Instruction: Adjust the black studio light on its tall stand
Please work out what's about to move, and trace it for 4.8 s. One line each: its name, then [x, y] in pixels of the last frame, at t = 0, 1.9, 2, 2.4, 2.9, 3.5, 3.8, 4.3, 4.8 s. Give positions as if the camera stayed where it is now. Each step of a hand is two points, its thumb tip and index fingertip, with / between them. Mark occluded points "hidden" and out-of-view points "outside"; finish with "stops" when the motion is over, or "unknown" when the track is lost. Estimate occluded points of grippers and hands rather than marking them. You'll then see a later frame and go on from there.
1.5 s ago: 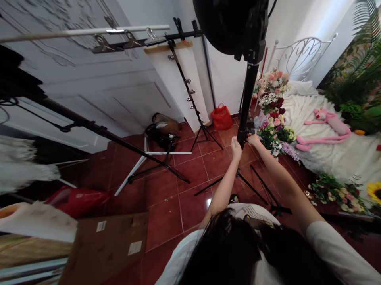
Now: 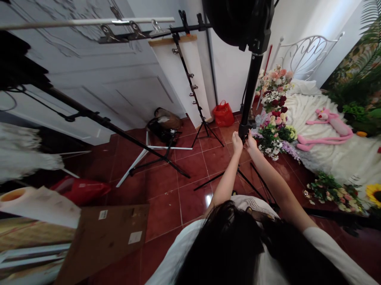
black dome-head studio light on stand: [252, 83] [258, 136] stops
black red-striped studio light on stand: [344, 217] outside outside outside outside outside outside outside outside
right hand: [248, 130]/[246, 137] [343, 230]/[337, 228] [344, 230]/[342, 230] [354, 230]/[354, 242] [345, 223]/[341, 234] [351, 210]/outside [370, 207]/outside outside outside

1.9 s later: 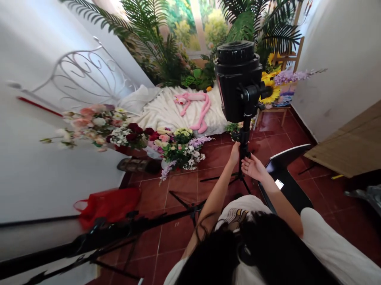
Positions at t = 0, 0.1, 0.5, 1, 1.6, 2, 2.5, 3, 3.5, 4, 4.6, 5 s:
black red-striped studio light on stand: [243, 95] [244, 95] [243, 96] [243, 97] [242, 96] [242, 95] [245, 65] [244, 60] [246, 64] [248, 64] [245, 63] [244, 65]
right hand: [249, 154]/[247, 158] [249, 153]/[248, 157] [248, 150]/[254, 156] [244, 153]/[249, 161] [235, 148]/[245, 131] [236, 134]/[240, 129] [235, 115]/[240, 112] [235, 110]/[241, 103] [246, 160]/[249, 154] [249, 148]/[249, 161] [247, 154]/[249, 161] [245, 155]/[249, 160]

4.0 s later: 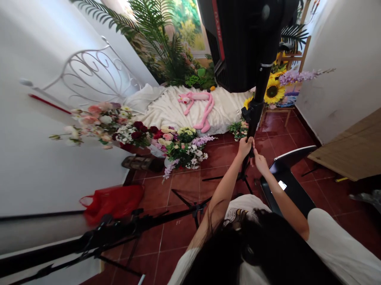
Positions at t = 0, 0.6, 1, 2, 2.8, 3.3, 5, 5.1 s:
black dome-head studio light on stand: [107, 234] [107, 234] [107, 234] [107, 234] [107, 234] [107, 234] outside outside
black red-striped studio light on stand: [255, 63] [250, 63] [249, 64] [247, 64] [250, 142] stops
left hand: [252, 135]/[253, 145] [251, 137]/[253, 145] [251, 136]/[253, 146] [255, 138]/[253, 145] [189, 188]/[191, 187] [112, 247]/[123, 234] [106, 236]/[124, 219] [106, 236]/[124, 219]
right hand: [254, 149]/[254, 161] [252, 154]/[253, 162] [249, 155]/[254, 160] [248, 152]/[254, 165] [212, 177]/[222, 181] [161, 212]/[179, 207] unknown

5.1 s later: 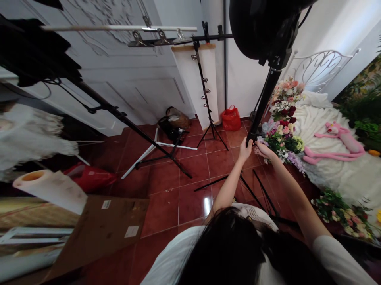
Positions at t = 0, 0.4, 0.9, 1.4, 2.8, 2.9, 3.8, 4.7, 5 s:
black dome-head studio light on stand: [268, 89] [269, 89] [269, 89] [269, 88] [271, 84] [272, 80] [268, 86] [266, 87] [265, 88]
right hand: [251, 139]/[254, 145] [253, 141]/[255, 145] [255, 145]/[256, 144] [251, 138]/[255, 142] [244, 132]/[248, 133] [244, 128]/[248, 130] [258, 146]/[253, 140] [255, 149]/[252, 140] [257, 141]/[252, 138]

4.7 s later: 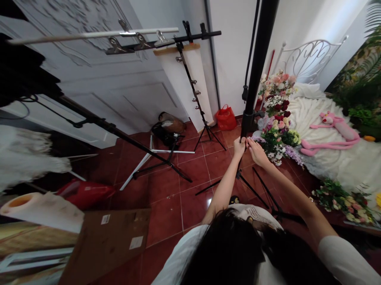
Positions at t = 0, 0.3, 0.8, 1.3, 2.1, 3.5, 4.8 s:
black dome-head studio light on stand: [254, 83] [254, 84] [254, 84] [255, 83] [255, 85] [258, 142] [258, 142]
left hand: [243, 137]/[246, 144] [243, 136]/[246, 144] [243, 136]/[246, 144] [243, 136]/[246, 144] [244, 137]/[246, 144] [276, 169]/[272, 166] outside
right hand: [250, 148]/[246, 139] [251, 140]/[246, 137] [248, 138]/[248, 138] [251, 140]/[247, 141] [251, 136]/[248, 144] [308, 198]/[306, 194] [362, 251]/[357, 261]

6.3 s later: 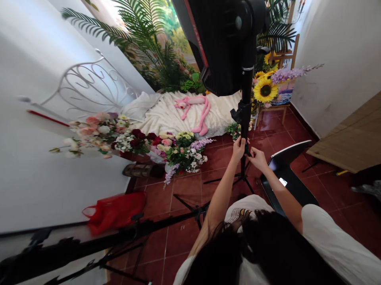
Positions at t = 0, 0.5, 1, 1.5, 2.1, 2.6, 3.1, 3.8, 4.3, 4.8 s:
black red-striped studio light on stand: [236, 67] [237, 66] [232, 67] [235, 91] [232, 99] [234, 98] stops
right hand: [246, 155]/[254, 157] [241, 128]/[253, 107] [227, 108]/[235, 105] [233, 128]/[239, 125] [235, 135]/[240, 131] [244, 150]/[248, 139] [248, 157]/[252, 149] [250, 150]/[254, 147] [250, 148]/[248, 157] [248, 156]/[250, 153]

